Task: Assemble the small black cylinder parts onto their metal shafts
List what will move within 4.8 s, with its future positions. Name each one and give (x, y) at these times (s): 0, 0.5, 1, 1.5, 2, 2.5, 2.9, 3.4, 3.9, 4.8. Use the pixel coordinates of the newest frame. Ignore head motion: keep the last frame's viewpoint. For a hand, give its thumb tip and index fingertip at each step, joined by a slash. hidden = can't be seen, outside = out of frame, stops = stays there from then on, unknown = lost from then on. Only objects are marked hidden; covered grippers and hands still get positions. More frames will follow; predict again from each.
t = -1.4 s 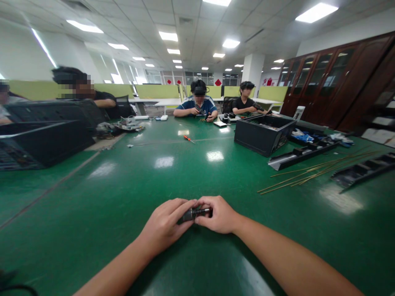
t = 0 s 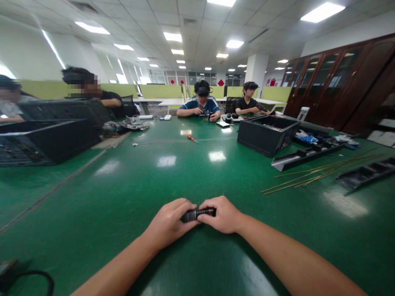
small black ribbed cylinder sleeve: (206, 212) (206, 212) (207, 212) (207, 212) (207, 213) (208, 211) (209, 210) (210, 209) (210, 208) (212, 206)
right hand: (199, 219)/(198, 216) (200, 218)/(198, 217) (200, 218)/(198, 217) (200, 218)/(199, 217) (201, 217)/(198, 216) (201, 217)/(200, 216) (202, 217)/(201, 216) (203, 214)/(202, 214) (204, 214)/(203, 213) (205, 212)/(204, 210)

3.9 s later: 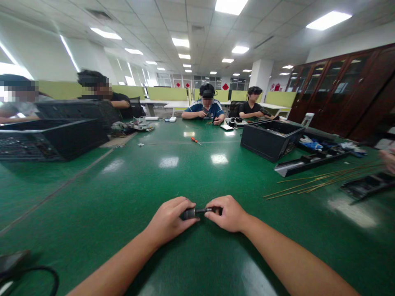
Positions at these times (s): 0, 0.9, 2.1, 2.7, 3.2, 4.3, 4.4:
dark cylinder base with metal shaft: (189, 214) (187, 211) (185, 209) (172, 192) (109, 187) (97, 199) (97, 199)
small black ribbed cylinder sleeve: (213, 210) (214, 207) (215, 206) (214, 208) (214, 209) (202, 204) (201, 205)
left hand: (196, 218)/(195, 208) (194, 216)/(193, 206) (191, 214)/(191, 204) (179, 196)/(176, 187) (119, 186)/(114, 189) (204, 213)/(204, 198) (203, 212)/(204, 198)
right hand: (206, 215)/(205, 214) (208, 213)/(206, 211) (209, 211)/(208, 210) (209, 212)/(207, 210) (209, 214)/(207, 211) (202, 205)/(198, 219) (203, 205)/(199, 218)

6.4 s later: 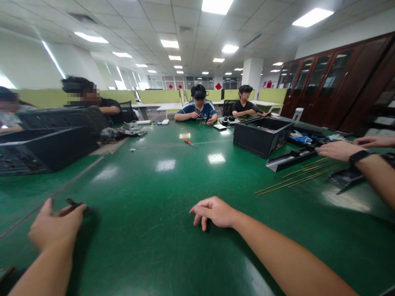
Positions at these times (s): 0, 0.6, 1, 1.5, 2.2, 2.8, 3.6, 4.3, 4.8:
dark cylinder base with metal shaft: (81, 209) (169, 200) (181, 213) (183, 219) (182, 218) (181, 217) stops
small black ribbed cylinder sleeve: (71, 202) (175, 193) (198, 212) (201, 215) (202, 213) stops
left hand: (89, 200)/(70, 203) (178, 203)/(179, 194) (190, 218)/(192, 204) (194, 222)/(196, 214) (193, 223)/(196, 213) (192, 222)/(195, 211) (191, 221)/(193, 211) stops
right hand: (192, 210)/(190, 218) (195, 215)/(194, 196) (193, 224)/(192, 209) (195, 223)/(194, 217) (195, 220)/(194, 219) stops

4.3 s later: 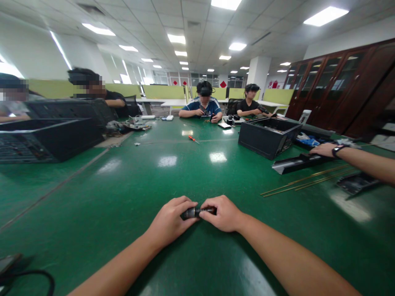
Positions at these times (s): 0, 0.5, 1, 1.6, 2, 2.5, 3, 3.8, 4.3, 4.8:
dark cylinder base with metal shaft: (189, 213) (189, 213) (189, 213) (188, 212) (188, 211) (188, 210) (187, 209) (185, 207) stops
small black ribbed cylinder sleeve: (209, 210) (209, 210) (209, 210) (210, 209) (211, 208) (212, 207) (213, 206) (213, 205) stops
left hand: (196, 217)/(199, 207) (195, 217)/(198, 206) (195, 216)/(197, 205) (194, 215)/(197, 204) (193, 215)/(196, 204) (193, 213)/(196, 202) (192, 212)/(194, 201) (191, 210)/(193, 200) (189, 208)/(192, 198) (189, 207)/(191, 197)
right hand: (201, 215)/(200, 214) (202, 215)/(201, 215) (202, 214)/(201, 214) (203, 214)/(202, 213) (204, 213)/(203, 212) (205, 212)/(204, 211) (205, 210)/(205, 211) (206, 209)/(205, 209) stops

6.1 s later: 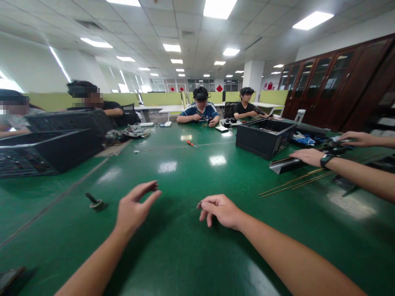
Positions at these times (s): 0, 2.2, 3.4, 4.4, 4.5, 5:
dark cylinder base with metal shaft: (96, 204) (96, 204) (186, 229) (182, 228) (182, 227) (183, 225)
small black ribbed cylinder sleeve: (199, 206) (100, 199) (200, 225) (204, 224) stops
left hand: (158, 193)/(156, 183) (117, 208)/(107, 208) (191, 233)/(197, 223) (187, 233)/(191, 220) stops
right hand: (200, 204)/(197, 211) (199, 209)/(195, 202) (194, 235)/(197, 230) (196, 228)/(195, 228) stops

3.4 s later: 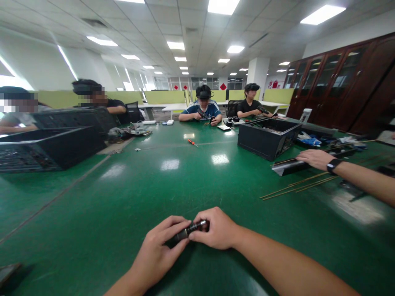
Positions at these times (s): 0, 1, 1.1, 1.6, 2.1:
left hand: (187, 237)/(194, 226) (184, 236)/(188, 222) stops
right hand: (191, 239)/(194, 233) (193, 231)/(192, 231) stops

